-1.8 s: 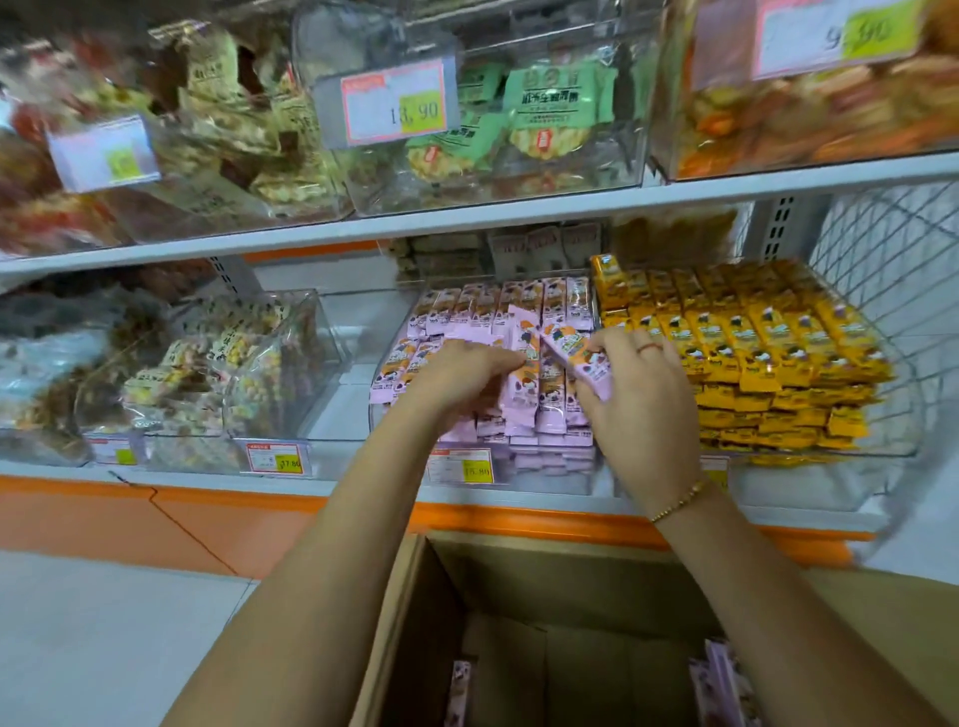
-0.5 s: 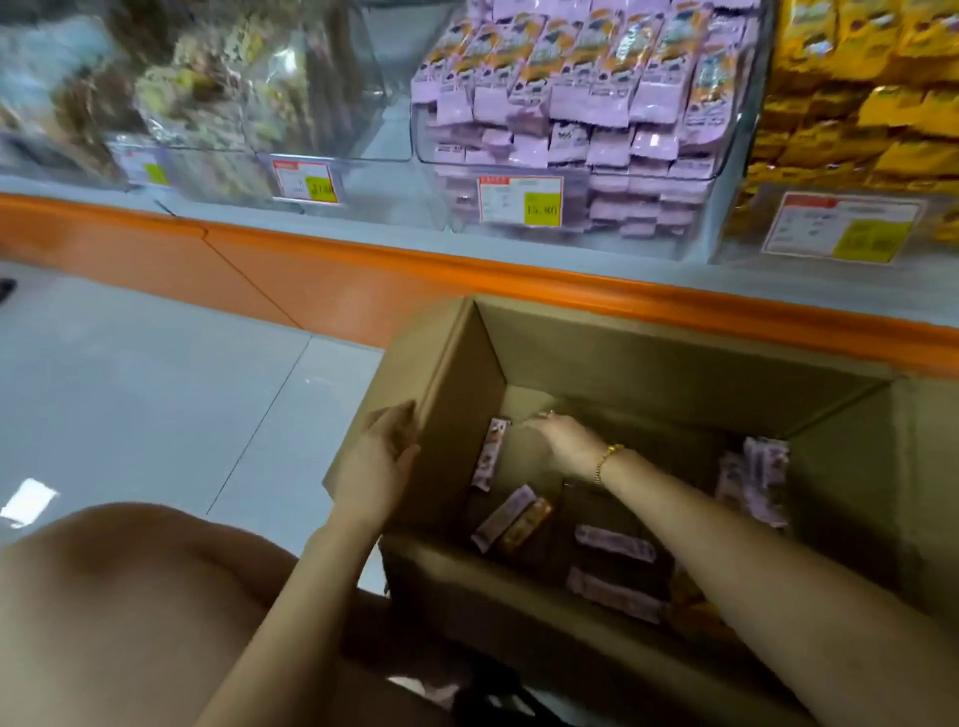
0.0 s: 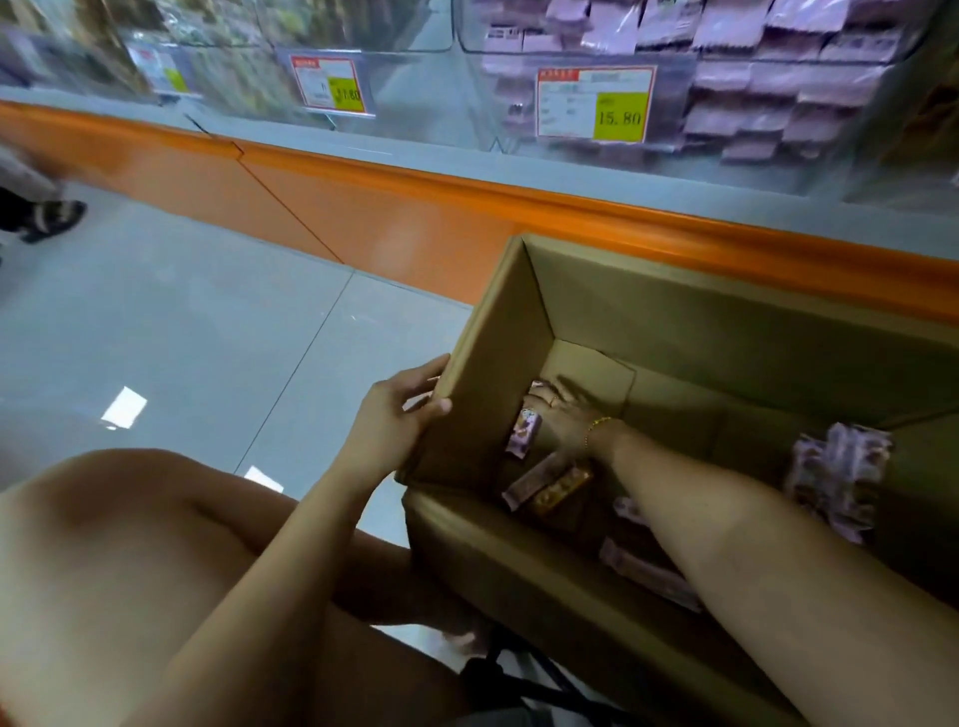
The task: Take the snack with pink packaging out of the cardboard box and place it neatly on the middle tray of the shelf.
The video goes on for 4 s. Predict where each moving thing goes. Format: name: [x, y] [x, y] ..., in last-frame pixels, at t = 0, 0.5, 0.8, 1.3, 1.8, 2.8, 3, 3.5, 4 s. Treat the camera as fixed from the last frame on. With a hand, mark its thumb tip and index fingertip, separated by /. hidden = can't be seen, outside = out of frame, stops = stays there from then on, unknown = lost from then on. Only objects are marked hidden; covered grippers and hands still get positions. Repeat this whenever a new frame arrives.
pink snack packet: [526, 424] [540, 466] [527, 473] [576, 423] [662, 150] outside outside outside outside
pink snack packet: [536, 478] [536, 478] [525, 494] [563, 439] [576, 138] hidden hidden hidden hidden
left hand: [444, 400]/[453, 354] [443, 404]/[447, 355] [441, 402]/[445, 354] [448, 393]/[452, 351] [568, 214]/[605, 181] outside outside outside outside
right hand: [545, 469]/[526, 393] [568, 493]/[560, 451] [555, 479]/[551, 453] [581, 467]/[596, 428] [577, 307]/[642, 141] outside outside outside outside

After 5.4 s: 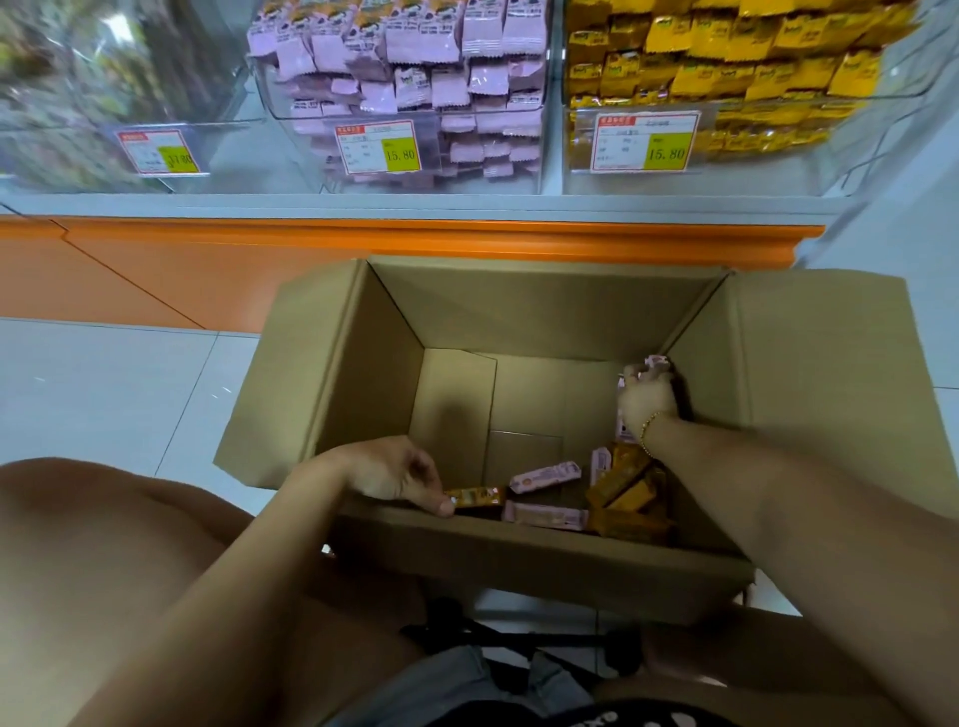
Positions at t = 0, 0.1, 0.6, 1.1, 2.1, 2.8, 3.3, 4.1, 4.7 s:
bunch of pink snack packets: hidden hidden [632, 388] [658, 380] [414, 1] outside outside stops
pink snack packet: hidden hidden hidden hidden [551, 344] [551, 344] [551, 344] [538, 439] [438, 302]
pink snack packet: [544, 477] [544, 477] [544, 477] [544, 477] [544, 477] [544, 477] [544, 477] [544, 477] [409, 316]
left hand: [454, 510]/[444, 502] [455, 509]/[444, 501] [450, 473]/[440, 490] [459, 450]/[448, 472] outside outside outside [374, 411]/[354, 363] [441, 327]/[450, 335]

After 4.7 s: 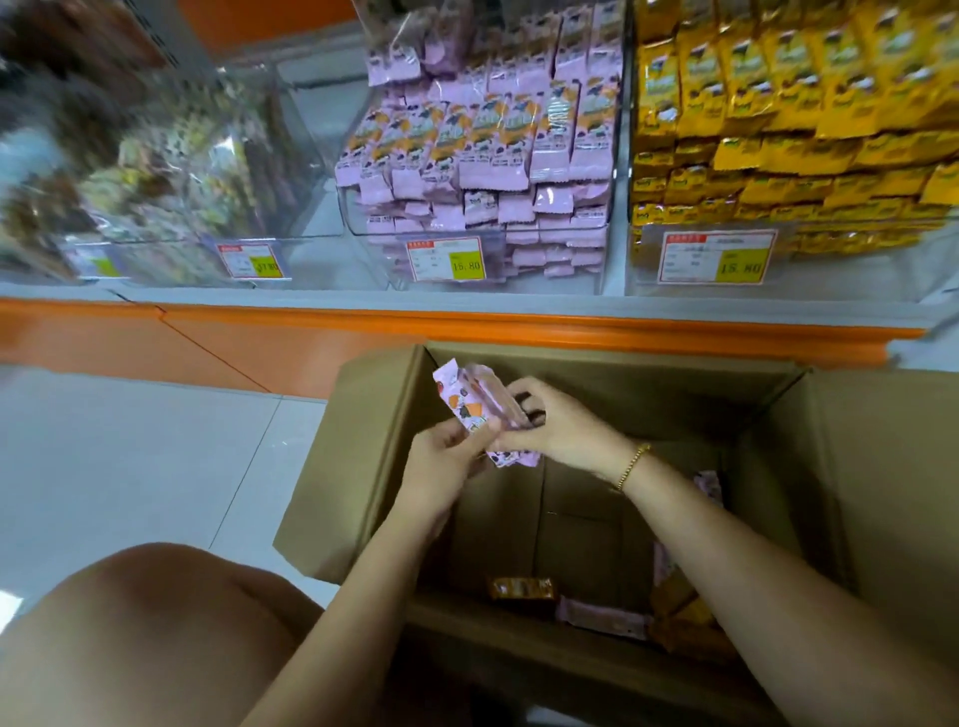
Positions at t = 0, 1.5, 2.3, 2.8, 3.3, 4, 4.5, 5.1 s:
pink snack packet: [498, 402] [511, 29] stops
pink snack packet: [466, 405] [477, 38] [471, 25] stops
pink snack packet: [662, 562] [662, 562] [662, 562] [662, 562] [642, 533] [612, 488] [561, 332] [555, 178]
pink snack packet: hidden hidden hidden hidden hidden [595, 562] [520, 376] [464, 252]
left hand: [499, 424]/[508, 430] [481, 83]/[472, 33] [464, 138]/[448, 153] [545, 556]/[546, 526] [567, 586]/[575, 581] [597, 563]/[587, 557] [525, 392]/[548, 383] [472, 263]/[493, 257]
right hand: [484, 450]/[497, 405] [515, 67]/[520, 15] [552, 152]/[513, 148] [661, 500]/[647, 481] [662, 567]/[668, 555] [639, 467]/[643, 481] [584, 373]/[581, 326] [578, 242]/[602, 167]

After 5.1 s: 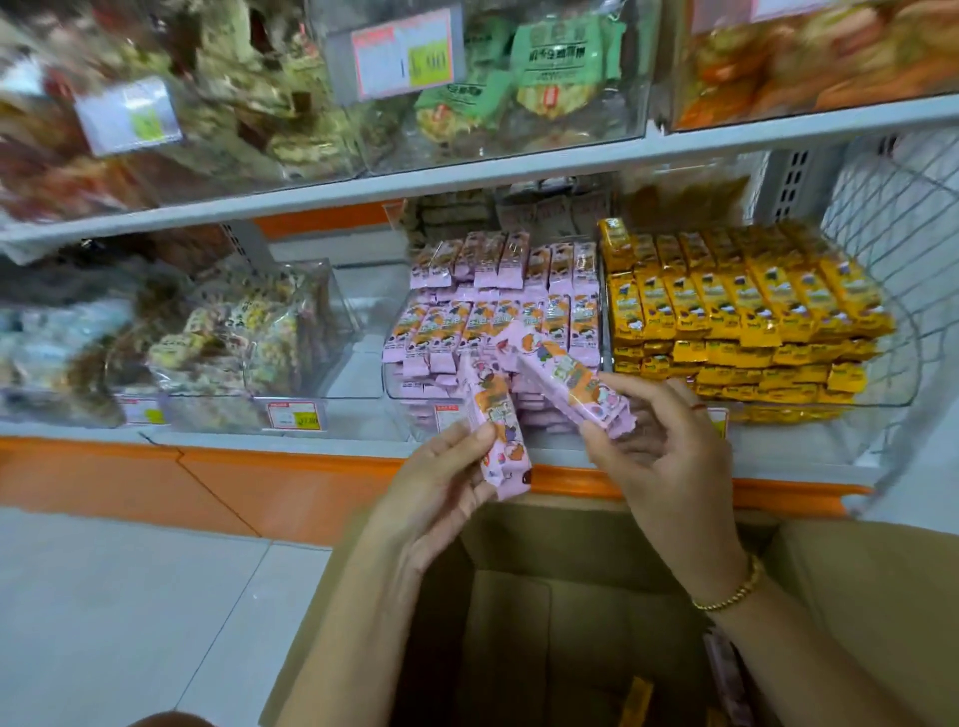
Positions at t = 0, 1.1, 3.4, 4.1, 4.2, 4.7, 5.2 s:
pink snack packet: [566, 379] [557, 316] hidden hidden hidden [536, 255] [536, 255]
pink snack packet: [496, 424] [532, 348] hidden hidden hidden [513, 257] [513, 257]
pink snack packet: [727, 675] [727, 675] [678, 664] [642, 609] [645, 588] [573, 487] [550, 398]
pink snack packet: outside outside outside outside outside [517, 488] [488, 390]
left hand: [504, 434]/[516, 427] [512, 313]/[522, 326] outside outside outside/[589, 718] [514, 522]/[538, 482] [498, 413]/[496, 369]
right hand: [586, 424]/[598, 374] [588, 361]/[580, 299] [688, 662]/[695, 660] [645, 600]/[635, 592] [644, 575]/[631, 569] [588, 491]/[555, 478] [554, 404]/[536, 394]

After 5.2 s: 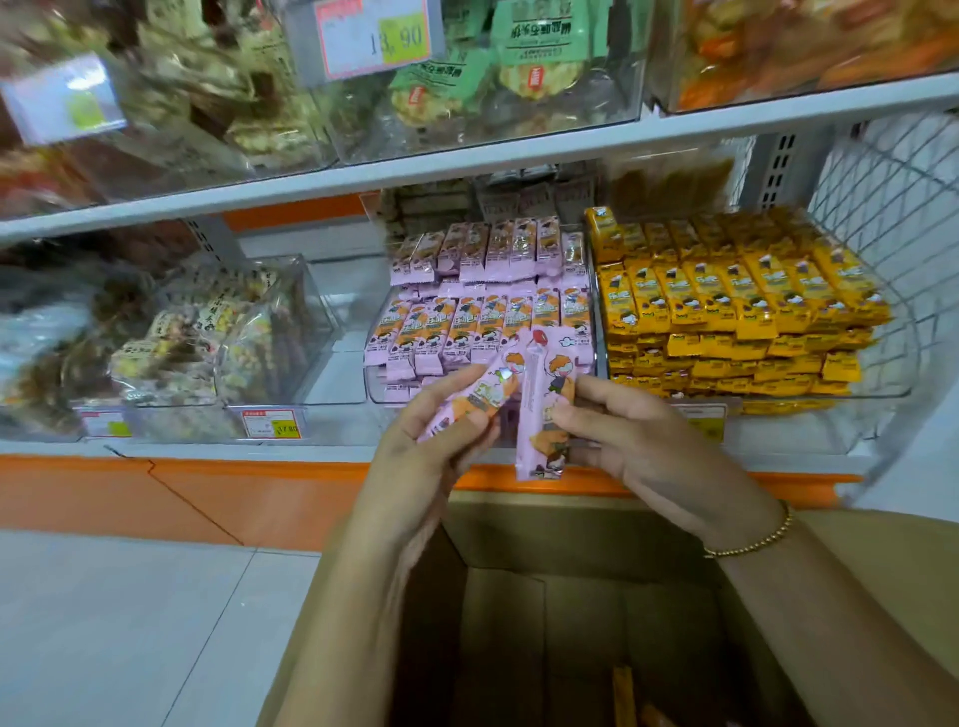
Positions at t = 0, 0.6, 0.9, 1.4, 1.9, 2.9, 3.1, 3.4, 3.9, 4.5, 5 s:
pink snack packet: [545, 402] [577, 231] [577, 249] stops
pink snack packet: [479, 396] [402, 306] [389, 303] [381, 303] [384, 314] stops
yellow snack packet: [623, 697] [623, 697] [623, 697] [623, 697] [623, 697] [623, 676] [616, 604] [596, 552] [572, 518] [669, 324] [640, 221]
yellow snack packet: [656, 717] [656, 717] [656, 717] [656, 717] [656, 717] [659, 602] [654, 579] [646, 558] [633, 460] [723, 311] [672, 214]
left hand: [491, 420]/[487, 373] [409, 313]/[386, 312] [401, 296]/[379, 318] [379, 299]/[361, 322] [513, 529]/[502, 553] [628, 684]/[625, 699] [618, 613]/[625, 610] [598, 566]/[607, 547] [568, 513]/[566, 496] [675, 315]/[674, 340] [611, 245]/[619, 210]
right hand: [550, 409]/[531, 398] [578, 213]/[587, 229] [573, 274]/[578, 241] [570, 263]/[577, 260] [659, 626]/[634, 599] [655, 597]/[662, 590] [649, 589]/[653, 575] [643, 572]/[638, 547] [635, 500]/[643, 457] [684, 378]/[731, 299] [640, 228]/[672, 236]

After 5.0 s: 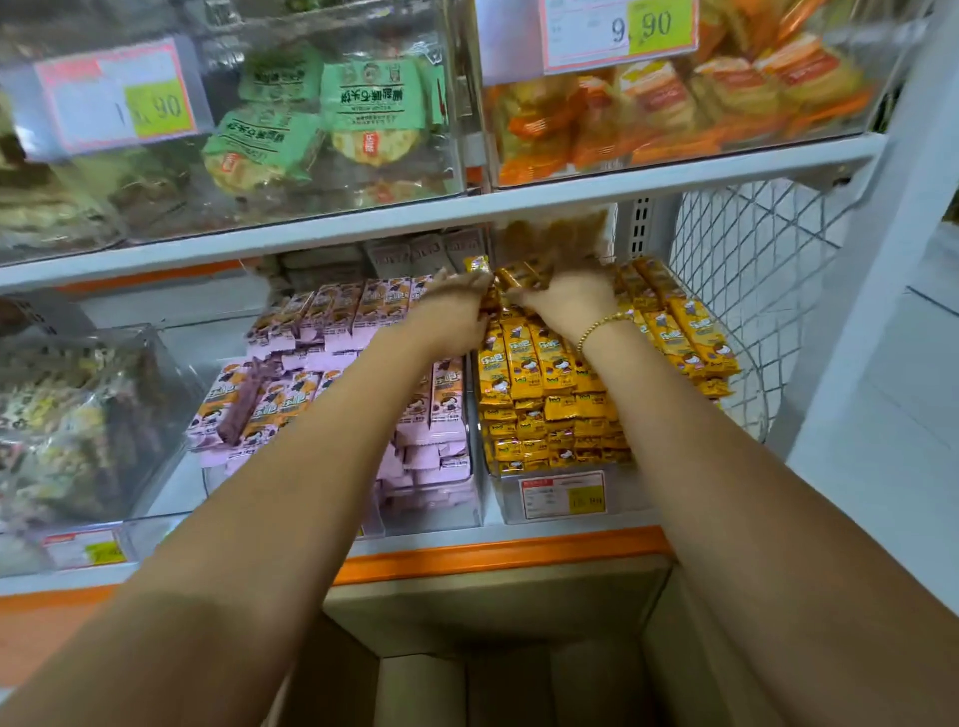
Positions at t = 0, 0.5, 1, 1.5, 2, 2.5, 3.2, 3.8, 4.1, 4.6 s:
yellow snack packet: [535, 276] [533, 277] [539, 296] [539, 296] [539, 296] [539, 296] [539, 296] [539, 296] [539, 296] hidden
yellow snack packet: outside outside outside outside outside outside [429, 633] [416, 581] [463, 525] [588, 279]
yellow snack packet: outside outside outside outside outside outside [483, 615] [494, 521] [504, 496] [626, 275]
left hand: [483, 307]/[489, 269] [477, 316]/[485, 298] [505, 568]/[493, 581] outside outside outside [418, 632]/[436, 591] [416, 606]/[428, 531] [468, 534]/[469, 472] [541, 318]/[546, 273]
right hand: [509, 289]/[544, 293] [496, 298]/[528, 285] [613, 638]/[581, 610] outside outside outside [506, 639]/[489, 584] [538, 546]/[524, 502] [514, 538]/[515, 472] [596, 281]/[631, 271]

